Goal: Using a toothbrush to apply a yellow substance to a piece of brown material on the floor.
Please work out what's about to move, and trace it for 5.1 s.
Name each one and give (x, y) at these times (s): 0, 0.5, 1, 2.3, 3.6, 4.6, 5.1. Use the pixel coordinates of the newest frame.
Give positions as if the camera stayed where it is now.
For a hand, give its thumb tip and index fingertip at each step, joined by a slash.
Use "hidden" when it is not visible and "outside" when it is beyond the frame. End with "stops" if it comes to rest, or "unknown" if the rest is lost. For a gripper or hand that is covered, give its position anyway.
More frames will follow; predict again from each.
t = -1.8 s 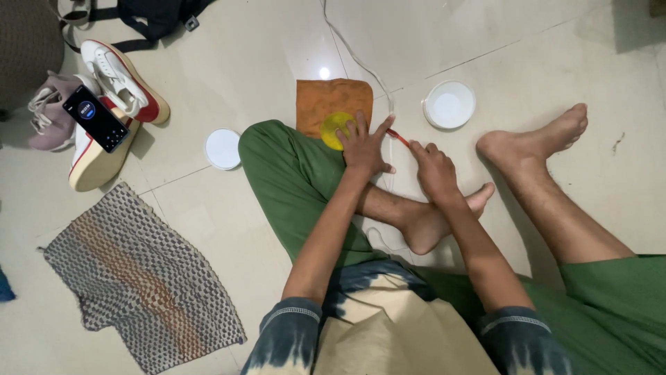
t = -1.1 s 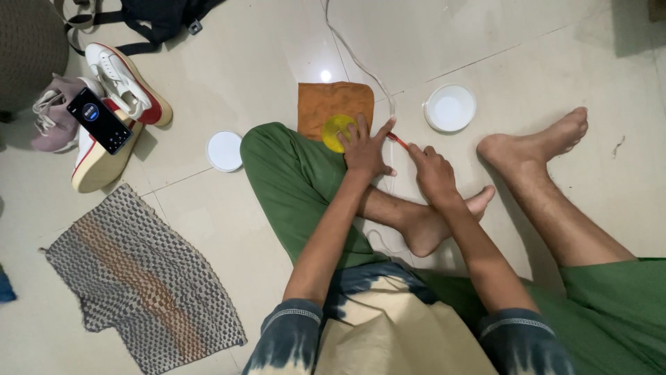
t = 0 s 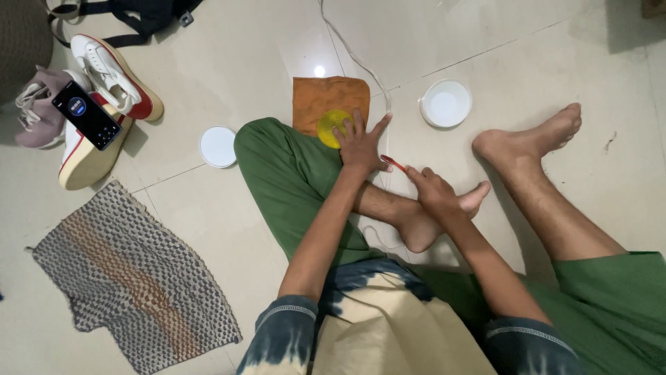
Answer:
red toothbrush: (404, 170) (404, 149) (403, 148) (406, 158) (404, 164) (403, 160) (410, 157)
right hand: (416, 185)/(411, 174) (404, 140)/(412, 159) (412, 157)/(407, 152) (421, 171)/(411, 161) (426, 179)/(406, 161) (409, 169)/(407, 159) (415, 165)/(412, 156)

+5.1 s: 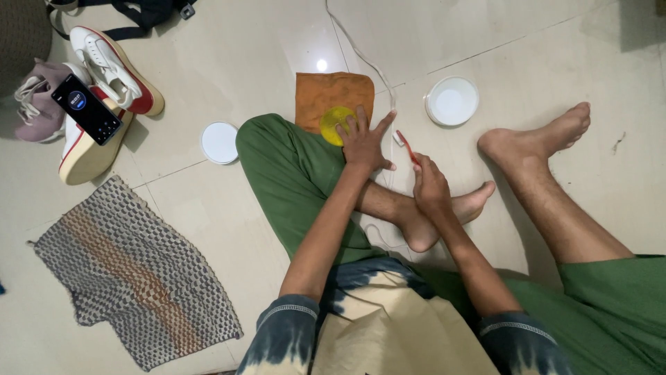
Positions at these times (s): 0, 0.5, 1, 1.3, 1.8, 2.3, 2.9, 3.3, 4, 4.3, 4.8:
right hand: (417, 163)/(414, 154) (422, 162)/(427, 158) (418, 164)/(423, 158) (419, 161)/(427, 158) (413, 165)/(418, 165) stops

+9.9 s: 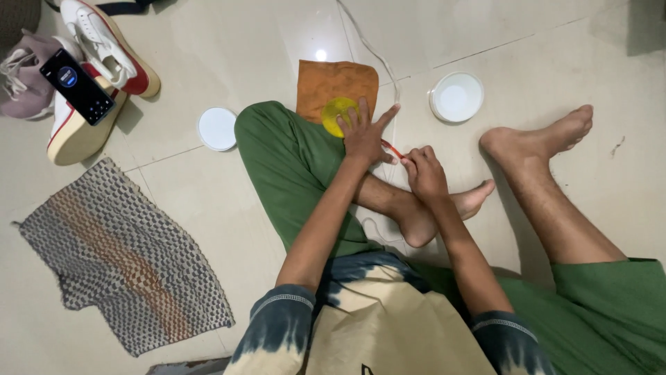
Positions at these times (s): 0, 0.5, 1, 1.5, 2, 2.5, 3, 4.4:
red toothbrush: (402, 157) (406, 153) (409, 141) (413, 151) (413, 163) (431, 152) (443, 178) (437, 168)
left hand: (395, 164)/(396, 106) (394, 164)/(396, 104) (395, 164)/(396, 106) (395, 164)/(396, 105) (395, 164)/(396, 106) (395, 165)/(397, 105) (389, 145)/(383, 110) (387, 122)/(386, 122)
right hand: (403, 159)/(408, 161) (408, 156)/(412, 159) (411, 144)/(413, 149) (414, 155)/(419, 158) (415, 167)/(420, 170) (440, 154)/(430, 160) (452, 182)/(442, 183) (440, 175)/(441, 172)

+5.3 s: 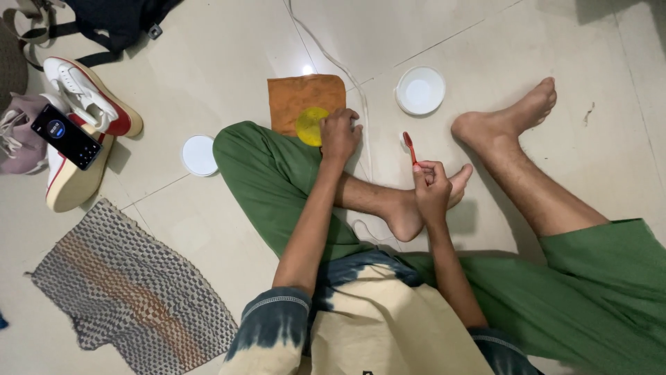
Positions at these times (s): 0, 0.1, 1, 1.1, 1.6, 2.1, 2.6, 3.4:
red toothbrush: (414, 160) (415, 160) (439, 156) (440, 157) (437, 157) (396, 160) (388, 148) (386, 143)
left hand: (358, 127)/(356, 119) (358, 127)/(355, 118) (400, 143)/(399, 147) (416, 150)/(414, 151) (413, 152)/(417, 149) (373, 159)/(362, 108) stops
right hand: (419, 167)/(420, 165) (419, 167)/(420, 164) (439, 163)/(438, 160) (441, 163)/(440, 161) (438, 163)/(437, 159) (397, 166)/(399, 160) (391, 151)/(393, 149) (390, 146)/(388, 142)

